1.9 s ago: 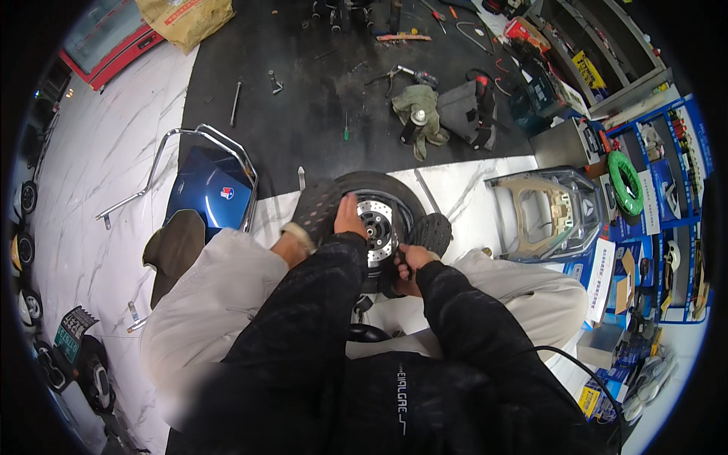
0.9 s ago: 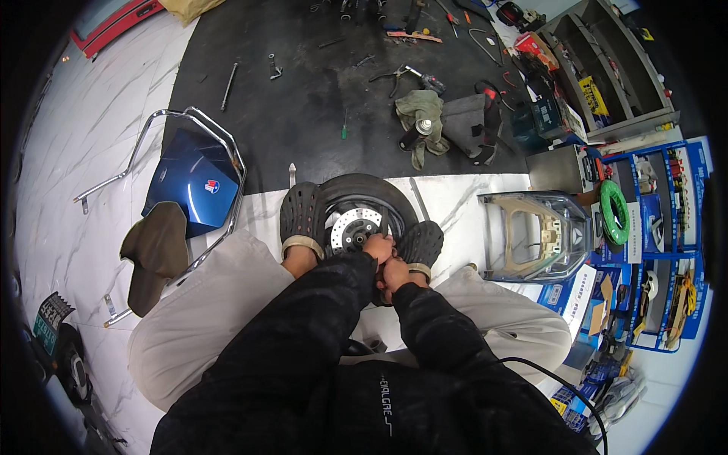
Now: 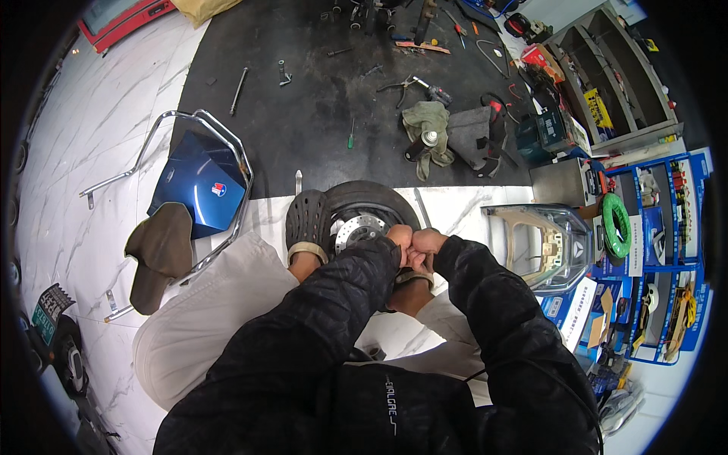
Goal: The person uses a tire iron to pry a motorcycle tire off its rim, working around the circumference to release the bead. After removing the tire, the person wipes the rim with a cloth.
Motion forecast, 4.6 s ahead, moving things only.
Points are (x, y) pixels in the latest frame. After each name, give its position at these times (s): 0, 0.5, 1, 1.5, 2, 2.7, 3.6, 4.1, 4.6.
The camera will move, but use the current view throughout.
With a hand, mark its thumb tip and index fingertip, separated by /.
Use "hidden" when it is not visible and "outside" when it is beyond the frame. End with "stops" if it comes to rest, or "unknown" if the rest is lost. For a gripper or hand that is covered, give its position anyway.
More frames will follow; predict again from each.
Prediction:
flat steel tire iron: (407, 241) (399, 242) (394, 259) (396, 236) (399, 232) (391, 234) (381, 249) (387, 249) (381, 247)
left hand: (409, 233)/(415, 240) (381, 236)/(375, 215) (398, 245)/(388, 226) (401, 227)/(385, 217) (384, 213)/(385, 224) (399, 229)/(399, 243) (383, 261)/(375, 270) (389, 254)/(389, 267) (379, 255)/(378, 269)
right hand: (403, 247)/(406, 249) (395, 257)/(403, 246) (386, 272)/(392, 260) (418, 211)/(405, 221) (412, 216)/(404, 233) (399, 247)/(387, 258) (383, 250)/(382, 259) (390, 247)/(380, 259) (381, 251)/(372, 257)

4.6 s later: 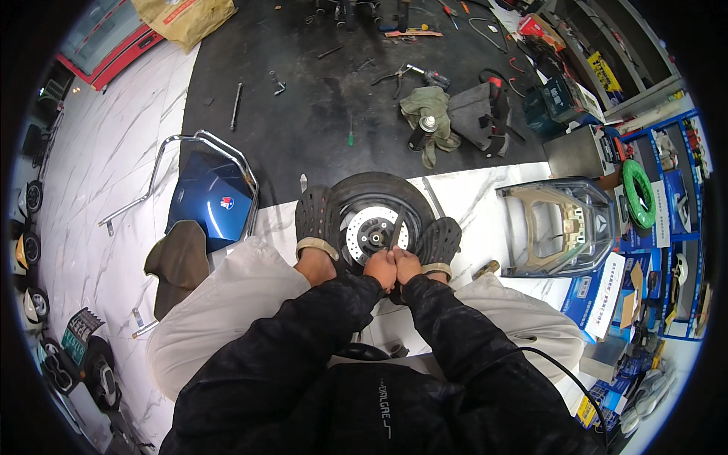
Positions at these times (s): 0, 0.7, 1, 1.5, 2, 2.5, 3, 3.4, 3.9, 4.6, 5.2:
flat steel tire iron: (395, 241) (410, 237) (414, 221) (428, 211) (453, 184) (439, 178) (451, 184) (451, 194) (452, 189) (449, 192) (445, 195)
left hand: (391, 250)/(392, 264) (407, 235)/(412, 241) (409, 220)/(417, 217) (411, 209)/(419, 204) (459, 155)/(468, 169) (395, 205)/(382, 203) (406, 232)/(402, 223) (412, 235)/(404, 224) stops
right hand: (395, 245)/(388, 252) (414, 227)/(411, 239) (412, 207)/(403, 213) (421, 211)/(410, 206) (440, 182)/(440, 171) (453, 144)/(442, 161) (470, 155)/(465, 163) (472, 171)/(463, 181) (472, 161)/(469, 168) (467, 160)/(462, 170) (461, 162)/(457, 171)

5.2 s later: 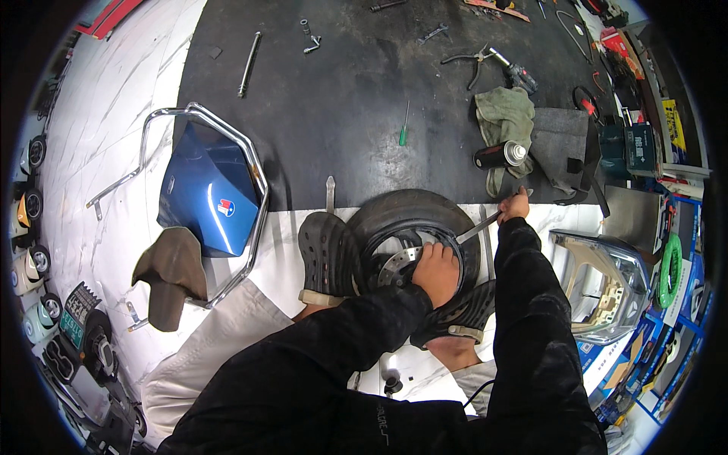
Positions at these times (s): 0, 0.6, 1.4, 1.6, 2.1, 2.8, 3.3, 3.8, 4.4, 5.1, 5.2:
motorcycle wheel with black tire and brake disc: (409, 262) (409, 260) (412, 262) (411, 264) (411, 264) (413, 267) (413, 267) (411, 298) (408, 258) stops
flat steel tire iron: (494, 217) (486, 218) (498, 217) (508, 225) (581, 230) (549, 308) (565, 385) (638, 394) (466, 264) (443, 258) (438, 256)
left hand: (455, 276)/(448, 262) (452, 275)/(447, 262) (452, 281)/(447, 264) (443, 285)/(450, 257) (417, 290)/(430, 255) (381, 290)/(382, 271) (339, 253)/(329, 232) (358, 278)/(353, 243) (396, 215)/(404, 191) (398, 224)/(414, 183) (398, 224)/(415, 184)
right hand: (523, 184)/(515, 194) (513, 183)/(506, 190) (532, 186)/(521, 198) (552, 200)/(536, 214) (620, 218)/(593, 217) (552, 352)/(543, 338) (593, 395)/(568, 384) (613, 411)/(585, 401) (476, 271)/(480, 281) (454, 266)/(454, 273) (450, 266)/(449, 275)

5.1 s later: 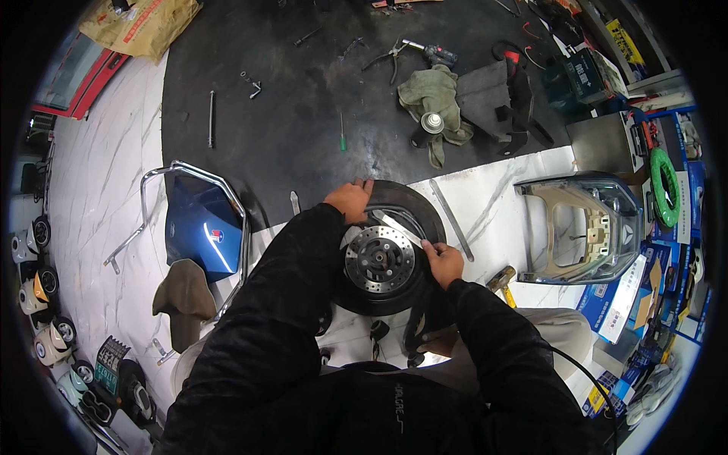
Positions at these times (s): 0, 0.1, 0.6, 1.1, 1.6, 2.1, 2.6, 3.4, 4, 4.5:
flat steel tire iron: (413, 238) (409, 237) (404, 235) (411, 230) (403, 243) (393, 231) (413, 188) (400, 239) (393, 241) (385, 237)
left hand: (363, 217)/(368, 179) (362, 217)/(368, 180) (362, 217)/(369, 178) (364, 216)/(368, 179) (371, 236)/(364, 217) (386, 294)/(399, 275) (388, 296)/(399, 273) (365, 221)/(365, 202) (361, 215)/(362, 180) (359, 213)/(360, 178)
right hand: (423, 242)/(429, 250) (420, 243)/(425, 252) (415, 240)/(420, 253) (422, 226)/(432, 242) (405, 247)/(414, 248) (391, 254)/(399, 250) (400, 193)/(417, 192) (403, 247)/(410, 259) (394, 250)/(399, 262) (384, 243)/(389, 256)

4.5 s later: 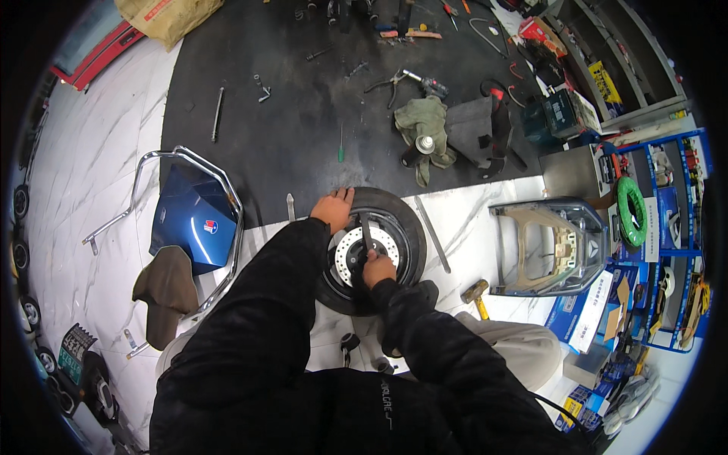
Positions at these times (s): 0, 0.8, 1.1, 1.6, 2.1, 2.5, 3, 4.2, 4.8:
flat steel tire iron: (370, 247) (375, 237) (364, 204) (354, 133) (359, 124) (363, 136) (380, 146) (337, 114) (321, 119)
left hand: (347, 222)/(350, 190) (382, 264)/(398, 265) (379, 262)/(393, 265) (386, 296)/(396, 281) (386, 291)/(395, 279) (383, 294)/(388, 286) (382, 296)/(390, 286) (386, 292)/(401, 277) (393, 289)/(400, 279)
right hand: (369, 251)/(371, 265) (372, 253)/(373, 270) (374, 251)/(373, 264) (360, 209)/(357, 207) (362, 146)/(357, 154) (358, 172)/(356, 174) (369, 189)/(376, 193) (374, 151)/(381, 180) (355, 164)/(357, 186)

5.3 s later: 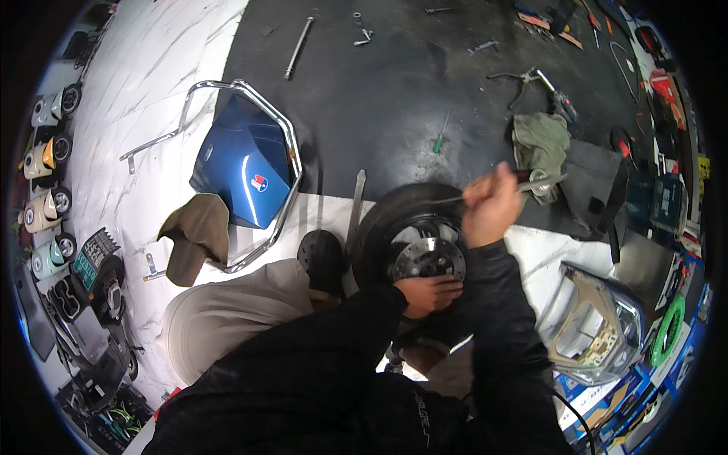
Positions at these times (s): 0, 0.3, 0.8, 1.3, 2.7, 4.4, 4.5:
motorcycle wheel with black tire and brake disc: (422, 253) (427, 254) (418, 249) (415, 257) (400, 68) (394, 78) (393, 73)
flat steel tire iron: (499, 191) (592, 228) (534, 298) (522, 315) stops
small black valve stem: hidden hidden hidden hidden (628, 269) (592, 369) (599, 369)
left hand: (429, 310)/(446, 299) (436, 300)/(458, 285) (404, 204)/(380, 184) (405, 222)/(383, 202) (397, 59)/(348, 2) (388, 56)/outside (388, 45)/outside
right hand: (501, 162)/(492, 193) (551, 221)/(559, 226) (507, 294)/(507, 297) (500, 295)/(501, 299) (640, 267)/(626, 258) (603, 367)/(601, 352) (616, 367)/(613, 352)

